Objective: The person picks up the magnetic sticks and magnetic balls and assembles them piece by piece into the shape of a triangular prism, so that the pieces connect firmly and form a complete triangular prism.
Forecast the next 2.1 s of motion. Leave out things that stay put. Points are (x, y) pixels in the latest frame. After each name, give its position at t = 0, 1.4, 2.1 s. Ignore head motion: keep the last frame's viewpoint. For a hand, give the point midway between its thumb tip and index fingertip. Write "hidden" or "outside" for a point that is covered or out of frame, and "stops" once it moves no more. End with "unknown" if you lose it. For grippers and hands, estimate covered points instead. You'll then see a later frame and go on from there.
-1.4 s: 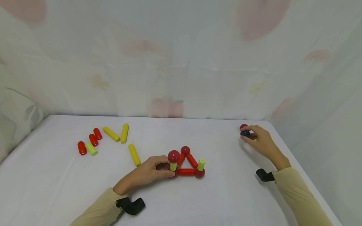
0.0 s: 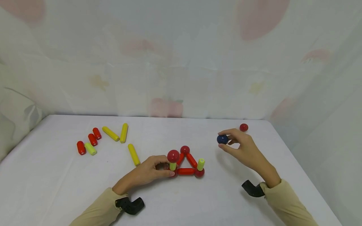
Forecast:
blue magnetic ball: (223, 139) (204, 154) hidden
right hand: (216, 142) (198, 158) unknown

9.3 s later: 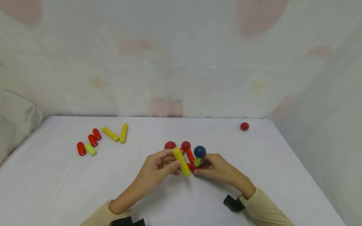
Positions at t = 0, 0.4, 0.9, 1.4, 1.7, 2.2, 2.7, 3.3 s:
left hand: (177, 159) (181, 164) (180, 166) (180, 167) (178, 167) (178, 168) (164, 170) unknown

